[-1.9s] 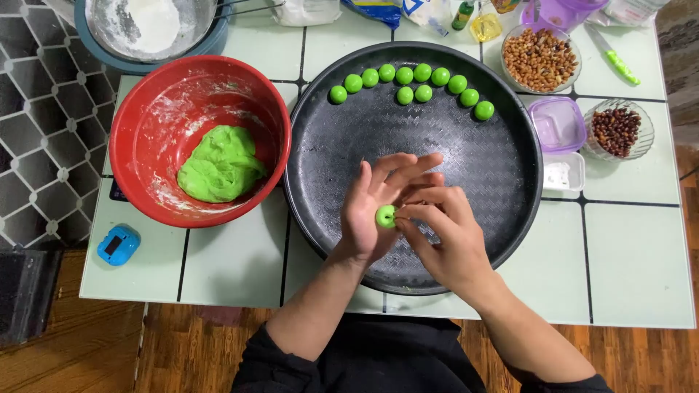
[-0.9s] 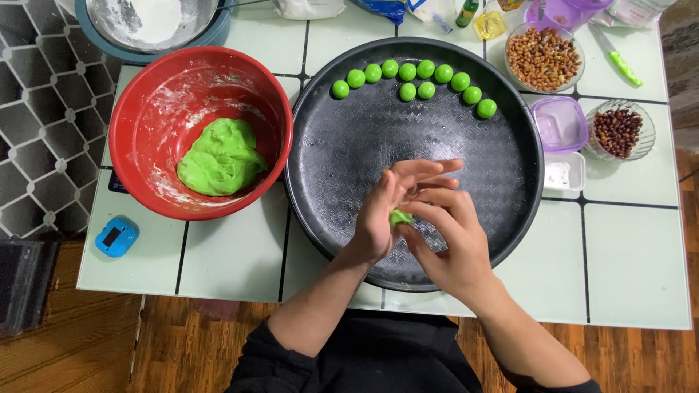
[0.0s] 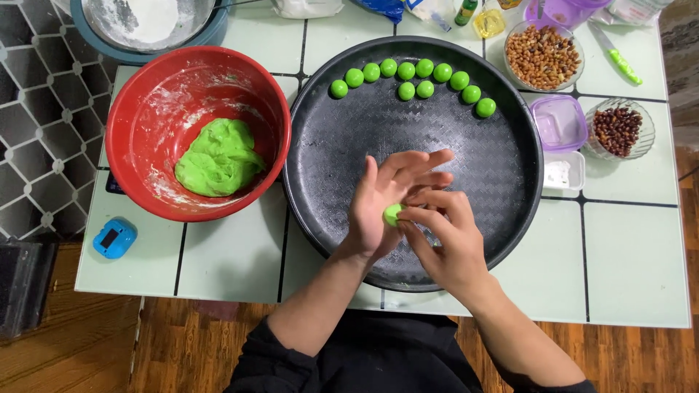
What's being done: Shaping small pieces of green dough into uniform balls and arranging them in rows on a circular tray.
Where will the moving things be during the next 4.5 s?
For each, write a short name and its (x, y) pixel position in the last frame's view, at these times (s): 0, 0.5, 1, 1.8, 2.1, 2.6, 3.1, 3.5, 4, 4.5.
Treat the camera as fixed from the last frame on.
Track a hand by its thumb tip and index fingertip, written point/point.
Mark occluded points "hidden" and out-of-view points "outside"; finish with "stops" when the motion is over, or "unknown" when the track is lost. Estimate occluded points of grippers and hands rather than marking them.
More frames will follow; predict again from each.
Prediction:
small green dough ball: (393, 215) (391, 212) (387, 210) (399, 218) (397, 218) (401, 216) (407, 214) (409, 209) (423, 204) hidden
left hand: (366, 158)/(424, 155) (355, 154)/(406, 147) (343, 153)/(392, 143) (383, 164)/(414, 128) (375, 157)/(413, 135) (379, 159)/(419, 142) (367, 153)/(407, 142) (369, 156)/(407, 138) (368, 157)/(406, 143) (375, 170)/(403, 132)
right hand: (404, 218)/(402, 210) (407, 215)/(405, 207) (407, 214)/(407, 206) (395, 228)/(396, 192) (392, 224)/(387, 203) (396, 221)/(389, 200) (405, 221)/(403, 199) (402, 223)/(404, 194) (417, 213)/(415, 187) (383, 220)/(388, 171)

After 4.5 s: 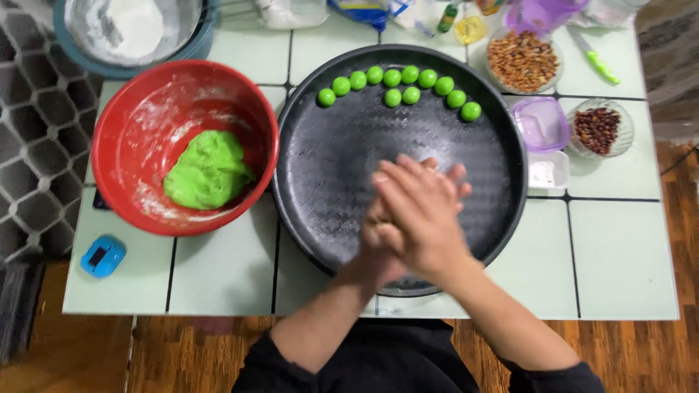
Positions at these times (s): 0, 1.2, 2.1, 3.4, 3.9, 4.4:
small green dough ball: hidden hidden (378, 210) (379, 196) hidden hidden
left hand: (364, 177)/(391, 140) (347, 175)/(399, 155) (338, 157)/(393, 131) (335, 161)/(390, 139) (354, 200)/(403, 160) (336, 186)/(396, 166)
right hand: (374, 227)/(377, 178) (356, 260)/(349, 210) (381, 254)/(390, 206) (389, 248)/(393, 213) (353, 239)/(335, 207) (348, 243)/(342, 199)

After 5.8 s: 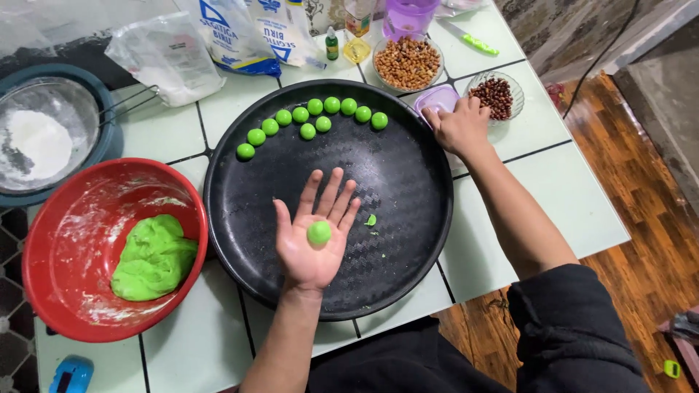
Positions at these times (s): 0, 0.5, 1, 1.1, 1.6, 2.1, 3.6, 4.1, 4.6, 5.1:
small green dough ball: (319, 233) (313, 230) (301, 240) (296, 241) (292, 246) (294, 243) (304, 244) (315, 254) (313, 253) (300, 244)
left hand: (272, 200)/(316, 170) (263, 198)/(305, 165) (250, 208)/(297, 170) (245, 210)/(293, 171) (242, 214)/(290, 178) (245, 213)/(287, 181) (261, 214)/(292, 187) (272, 218)/(316, 186) (269, 215)/(314, 183) (251, 216)/(290, 183)
right hand: (424, 115)/(438, 120) (397, 140)/(385, 117) (316, 268)/(298, 238) (316, 269)/(299, 238) (319, 277)/(297, 247) (320, 278)/(306, 249) (336, 291)/(321, 253) (325, 276)/(305, 245) (328, 269)/(308, 239) (328, 291)/(316, 262)

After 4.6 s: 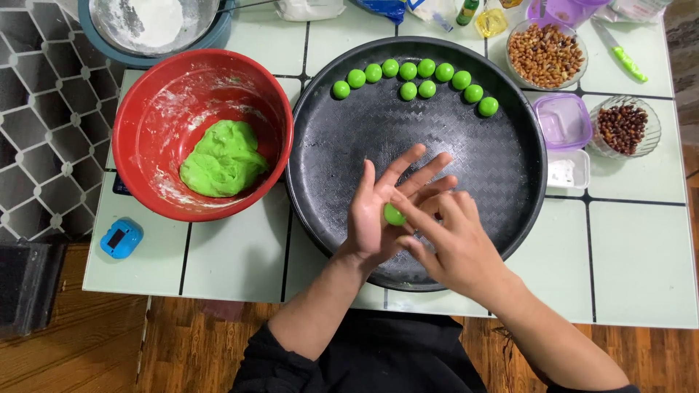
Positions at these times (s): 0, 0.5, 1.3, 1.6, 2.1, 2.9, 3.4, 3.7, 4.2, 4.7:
small green dough ball: (394, 214) (383, 201) (397, 221) (403, 227) (409, 238) (405, 205) hidden hidden hidden hidden
left hand: (364, 160)/(420, 145) (347, 154)/(397, 136) (366, 161)/(418, 139) (362, 158)/(416, 138) (360, 159)/(419, 141) (371, 165)/(425, 152) (356, 172)/(413, 151) (358, 170)/(415, 152) (354, 174)/(418, 159) (346, 167)/(409, 150)
right hand: (405, 235)/(397, 198) (396, 256)/(391, 223) (402, 226)/(393, 202) (402, 231)/(395, 210) (410, 240)/(392, 212) (404, 238)/(400, 206) (371, 249)/(367, 194) (363, 246)/(357, 205) (363, 226)/(366, 176) (350, 249)/(344, 207)

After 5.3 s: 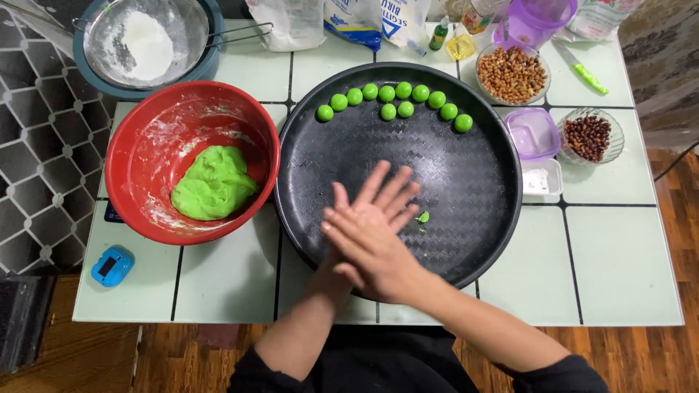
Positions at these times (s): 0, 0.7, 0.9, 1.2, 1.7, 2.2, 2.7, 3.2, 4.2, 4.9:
left hand: (336, 184)/(392, 164) (348, 190)/(380, 164) (347, 187)/(404, 171) (355, 187)/(414, 177) (338, 182)/(392, 164) (358, 194)/(410, 180) (337, 179)/(387, 158) (333, 173)/(384, 147) (327, 197)/(397, 158) (338, 184)/(396, 163)
right hand: (331, 267)/(325, 220) (341, 258)/(331, 215) (335, 260)/(329, 213) (338, 254)/(333, 209) (353, 242)/(350, 199) (347, 238)/(346, 192) (399, 216)/(391, 177) (382, 239)/(381, 210) (337, 248)/(330, 201) (350, 247)/(340, 211)

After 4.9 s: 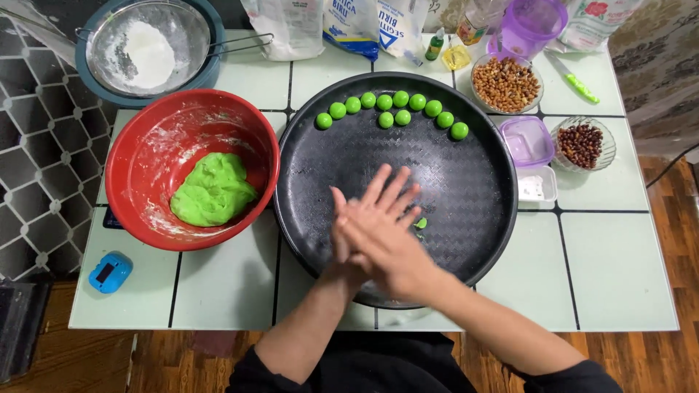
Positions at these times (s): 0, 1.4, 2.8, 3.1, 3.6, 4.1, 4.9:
left hand: (337, 189)/(394, 169) (355, 186)/(406, 168) (334, 173)/(390, 154) (332, 179)/(387, 157) (350, 189)/(405, 170) (335, 177)/(390, 156) (349, 196)/(399, 171)
right hand: (349, 252)/(339, 217) (346, 228)/(337, 193) (351, 232)/(339, 202) (350, 234)/(338, 204) (350, 222)/(340, 191) (357, 221)/(349, 190) (352, 220)/(342, 189)

